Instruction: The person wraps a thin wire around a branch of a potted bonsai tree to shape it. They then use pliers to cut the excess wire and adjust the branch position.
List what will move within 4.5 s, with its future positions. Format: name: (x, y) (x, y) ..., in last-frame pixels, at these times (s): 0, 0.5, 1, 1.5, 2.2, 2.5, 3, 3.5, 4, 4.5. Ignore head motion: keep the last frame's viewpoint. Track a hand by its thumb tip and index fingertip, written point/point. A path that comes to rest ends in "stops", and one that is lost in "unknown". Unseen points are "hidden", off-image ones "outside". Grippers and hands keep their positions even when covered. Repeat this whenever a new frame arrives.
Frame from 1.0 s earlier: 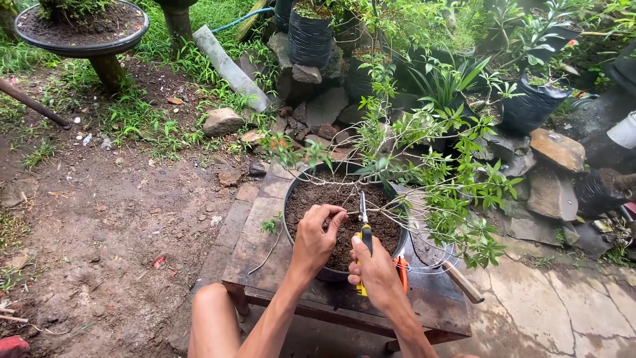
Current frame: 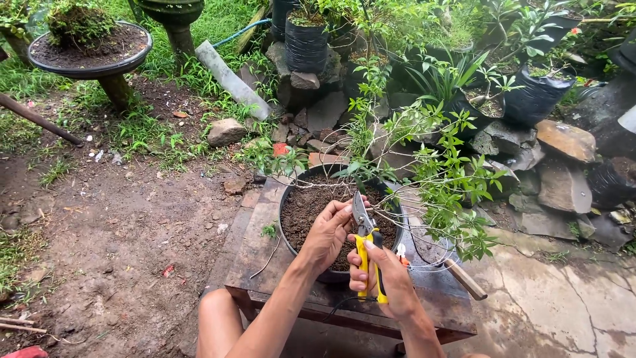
yellow and black pruning shears: (367, 242) (386, 247) (384, 250) (382, 247) (381, 248) (382, 248) (397, 266) (411, 293) (414, 292) (426, 261)
small thin twig cutting: (352, 208) (352, 218) (263, 260) (267, 253) (268, 253) (277, 254) stops
left hand: (350, 207)/(347, 208) (332, 223)/(335, 223) (247, 269)/(251, 265) (262, 273)/(266, 261) (265, 269)/(266, 266) (264, 270)/(262, 260) (347, 250)/(347, 245) (414, 225)/(413, 222) (420, 220)/(419, 217) (412, 220)/(417, 219)
right hand: (368, 242)/(346, 237) (390, 252)/(363, 238) (384, 257)/(365, 238) (381, 259)/(363, 237) (380, 259)/(361, 239) (381, 260)/(361, 239) (399, 276)/(374, 252) (413, 303)/(389, 278) (409, 298)/(396, 294) (408, 268)/(432, 259)

